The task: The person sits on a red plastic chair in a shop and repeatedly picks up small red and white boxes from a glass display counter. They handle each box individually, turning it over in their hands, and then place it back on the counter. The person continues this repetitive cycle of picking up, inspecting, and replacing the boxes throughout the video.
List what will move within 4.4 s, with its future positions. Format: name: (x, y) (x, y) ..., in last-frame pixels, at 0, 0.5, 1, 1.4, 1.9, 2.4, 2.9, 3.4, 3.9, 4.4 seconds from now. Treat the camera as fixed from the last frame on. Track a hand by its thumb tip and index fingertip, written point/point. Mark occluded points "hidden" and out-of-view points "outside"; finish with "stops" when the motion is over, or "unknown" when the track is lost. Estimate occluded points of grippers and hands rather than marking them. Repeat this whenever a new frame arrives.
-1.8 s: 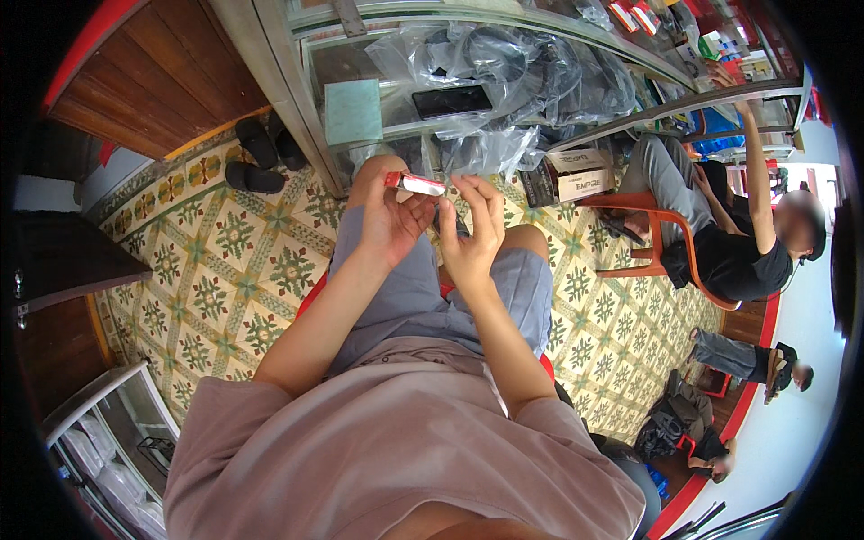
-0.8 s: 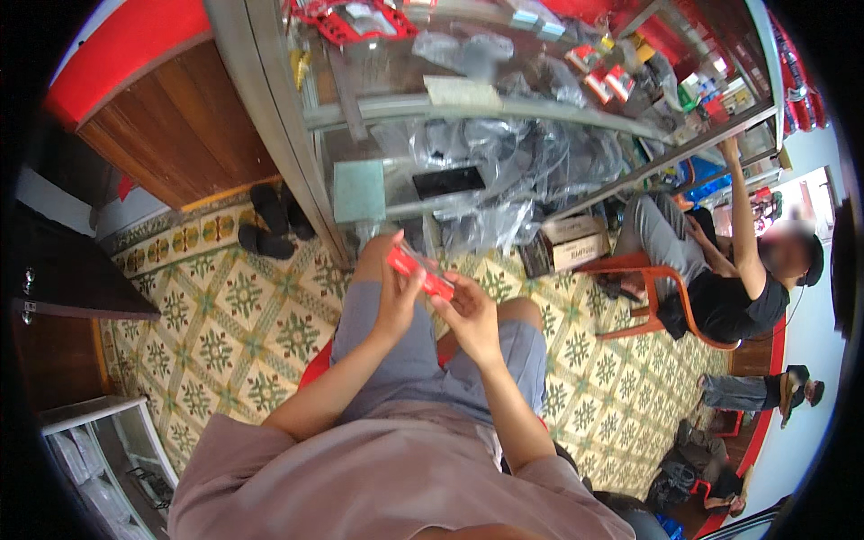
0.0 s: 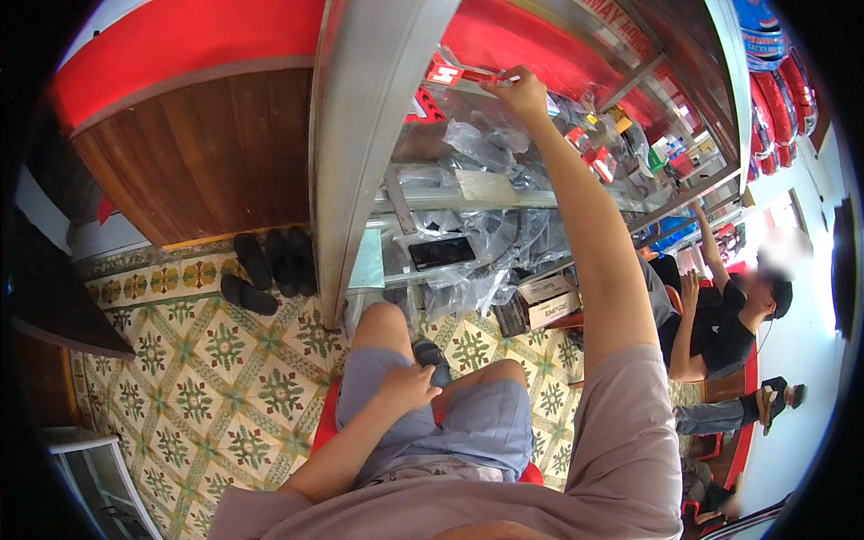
small red and white box: (475, 74) (458, 67) (442, 57) (442, 57) (442, 57) (442, 57) (442, 57) (442, 57) (442, 57) hidden
small red and white box: (603, 162) (603, 162) (603, 162) (614, 152) (601, 295) (443, 346) (442, 349) (418, 330) stops
dark part in clear plastic bag: (558, 167) (558, 167) (558, 167) (558, 167) (558, 167) (558, 167) (558, 167) (558, 167) (555, 158) (434, 393)
left hand: (438, 392)/(427, 371) (422, 395)/(426, 370) (427, 400)/(427, 375) (424, 394)/(425, 371) (424, 395)/(427, 370) (421, 334)/(445, 330) (415, 336)/(450, 330) (412, 325)/(422, 319) (412, 319)/(418, 324) (402, 317)/(417, 326)
right hand: (484, 88)/(507, 81) (478, 85)/(481, 70) (595, 151)/(613, 147) (608, 165)/(607, 169) (596, 287)/(615, 276) (442, 396)/(456, 371) (441, 386)/(468, 360) (570, 191)/(579, 184) (553, 171)/(571, 159) (443, 397)/(442, 378)

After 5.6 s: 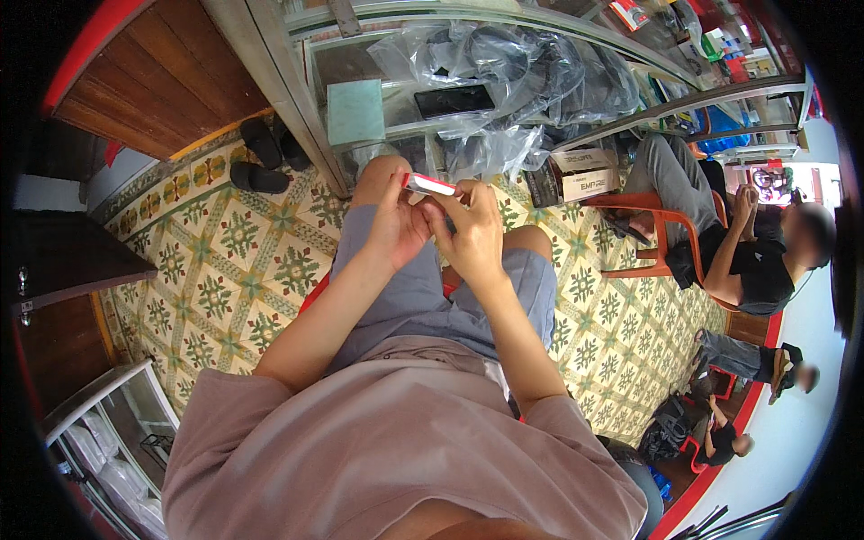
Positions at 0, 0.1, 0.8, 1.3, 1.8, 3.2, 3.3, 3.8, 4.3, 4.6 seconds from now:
small red and white box: (428, 185) (430, 185) (425, 186) (426, 185) (427, 191) outside stops
small red and white box: outside outside outside outside outside hidden hidden outside (536, 132) (410, 196)
left hand: (400, 168)/(424, 176) (400, 168)/(424, 175) (396, 168)/(423, 181) (397, 169)/(424, 182) (443, 200)/(407, 154) (439, 261)/(434, 234) (436, 260)/(430, 232) (432, 258)/(429, 232) (461, 263)/(465, 224) (408, 186)/(435, 177)
right hand: (436, 209)/(441, 194) (436, 210)/(441, 193) (443, 201)/(447, 192) (435, 207)/(437, 194) (446, 224)/(458, 197) outside outside outside (594, 167)/(585, 165) (460, 217)/(450, 216)

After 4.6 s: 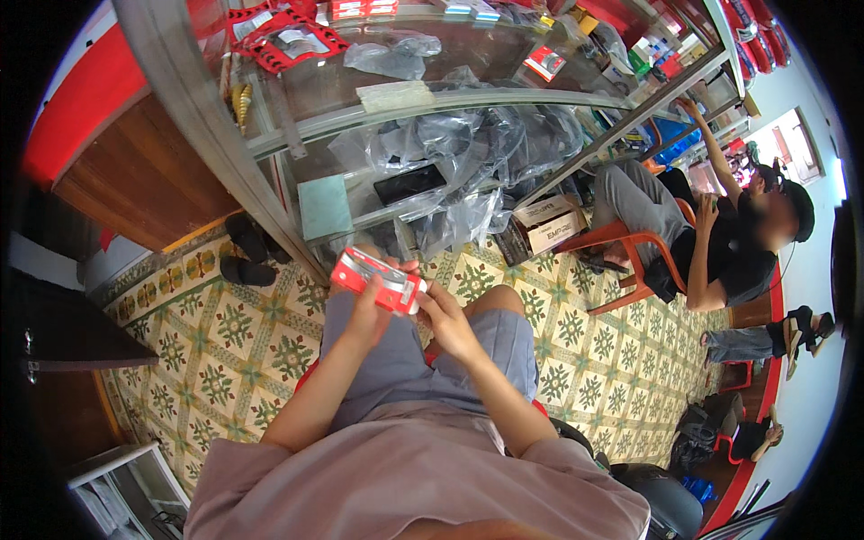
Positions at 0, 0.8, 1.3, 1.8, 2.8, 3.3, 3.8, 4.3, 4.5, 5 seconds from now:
small red and white box: (378, 281) (373, 270) (370, 272) (368, 264) (381, 275) (379, 266) (384, 261) (389, 272) (392, 273) (380, 275)
dark part in clear plastic bag: (383, 61) (387, 64) (385, 83) (394, 96) (393, 269) (371, 267) (385, 273) (380, 281) hidden hidden
left hand: (372, 273)/(396, 261) (336, 257)/(378, 254) (340, 254)/(372, 250) (339, 250)/(371, 253) (362, 261)/(391, 268) (353, 261)/(381, 264) stops
right hand: (422, 292)/(415, 293) (393, 71)/(413, 52) (394, 98)/(421, 66) (406, 123)/(424, 82) (407, 280)/(407, 267) (396, 279)/(398, 266) (394, 285)/(398, 267) (397, 293)/(399, 278) (392, 290)/(394, 275) (404, 284)/(404, 276)

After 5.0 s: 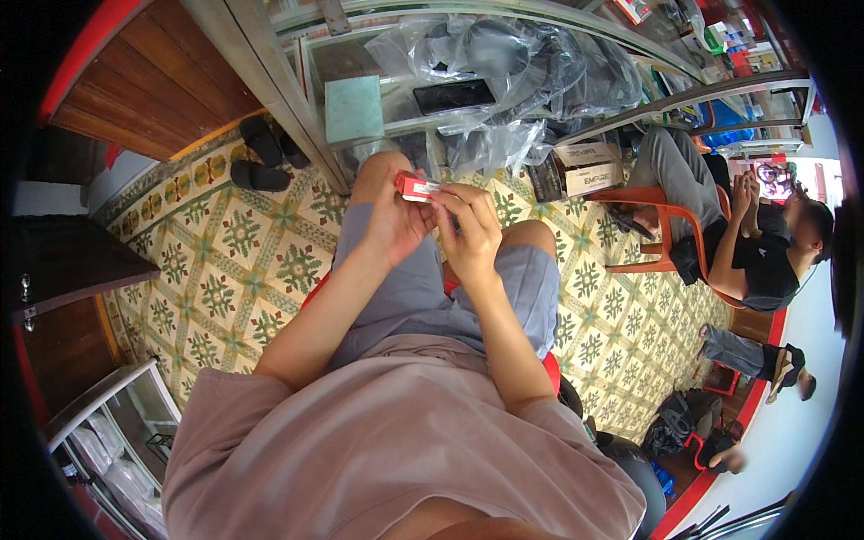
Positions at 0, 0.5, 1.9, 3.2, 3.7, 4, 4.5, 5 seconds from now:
small red and white box: (417, 188) (422, 185) outside outside outside outside hidden hidden
small red and white box: (633, 8) (633, 8) (633, 8) (565, 46) (416, 173) (418, 173) (414, 176) (409, 179)
dark part in clear plastic bag: outside outside outside outside outside outside outside (461, 225)
left hand: (387, 165)/(422, 174) (394, 168)/(429, 182) (449, 263)/(443, 232) (462, 233)/(462, 201) (401, 161)/(435, 163) (399, 158)/(433, 166) (390, 156)/(424, 172) (399, 158)/(426, 166)
right hand: (442, 202)/(445, 192) (441, 200)/(445, 191) outside (578, 92)/(590, 50) outside outside (569, 3)/outside (467, 238)/(471, 244)

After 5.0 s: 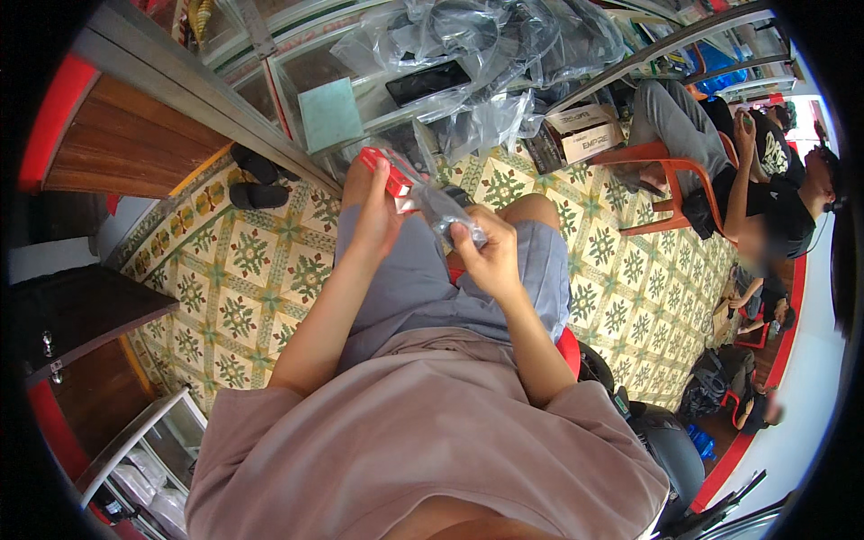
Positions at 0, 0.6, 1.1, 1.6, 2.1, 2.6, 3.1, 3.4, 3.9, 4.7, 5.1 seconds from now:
small red and white box: (390, 175) (386, 171) (394, 174) (389, 183) (394, 184) (396, 178) (410, 185) (414, 185) outside outside outside
dark part in clear plastic bag: (445, 213) (428, 209) (414, 204) hidden hidden hidden hidden hidden hidden hidden hidden
left hand: (374, 157)/(405, 159) (367, 159)/(403, 159) (368, 160)/(405, 158) (364, 160)/(402, 160) (362, 164)/(403, 161) (361, 163)/(405, 166) (383, 169)/(427, 175) (392, 174)/(430, 170) (456, 256)/(442, 225) stops
right hand: (455, 225)/(462, 230) (431, 222)/(440, 216) (414, 199)/(431, 187) (417, 207)/(408, 190) (410, 216)/(408, 198) (423, 203)/(417, 187) (431, 202)/(433, 183) (440, 204)/(441, 183) outside outside outside

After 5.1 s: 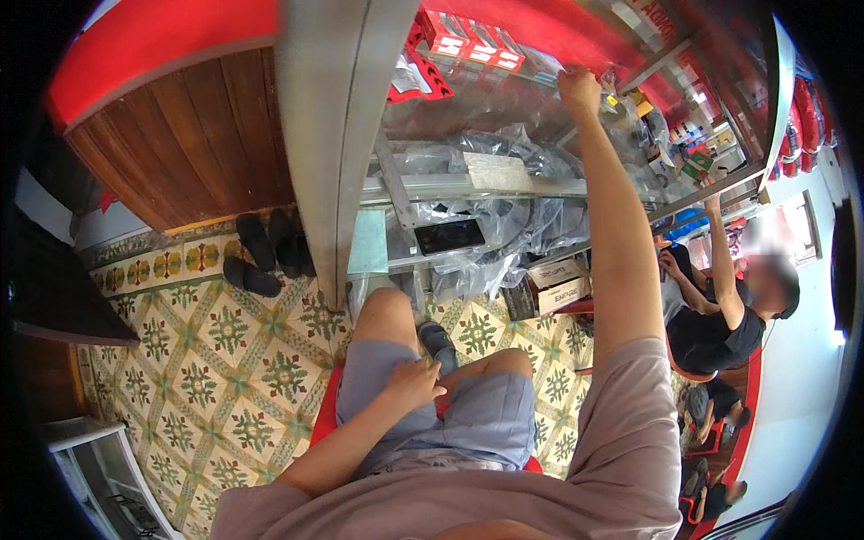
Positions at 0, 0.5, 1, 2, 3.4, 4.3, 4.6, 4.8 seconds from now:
white and blue box: (564, 74) (576, 81) (629, 160) (434, 349) (426, 349) (410, 341) (412, 347) (415, 350)
left hand: (444, 392)/(435, 366) (439, 391)/(434, 362) (448, 391)/(446, 363) (396, 308)/(433, 323) (393, 307)/(420, 320) (370, 308)/(410, 308) (380, 324)/(412, 309) (378, 327)/(410, 309)
right hand: (559, 73)/(566, 66) (558, 87)/(582, 81) (622, 193)/(654, 174) (441, 372)/(457, 363) (438, 376)/(443, 369) (448, 389)/(461, 380) (437, 378)/(441, 368) (449, 379)/(439, 373)

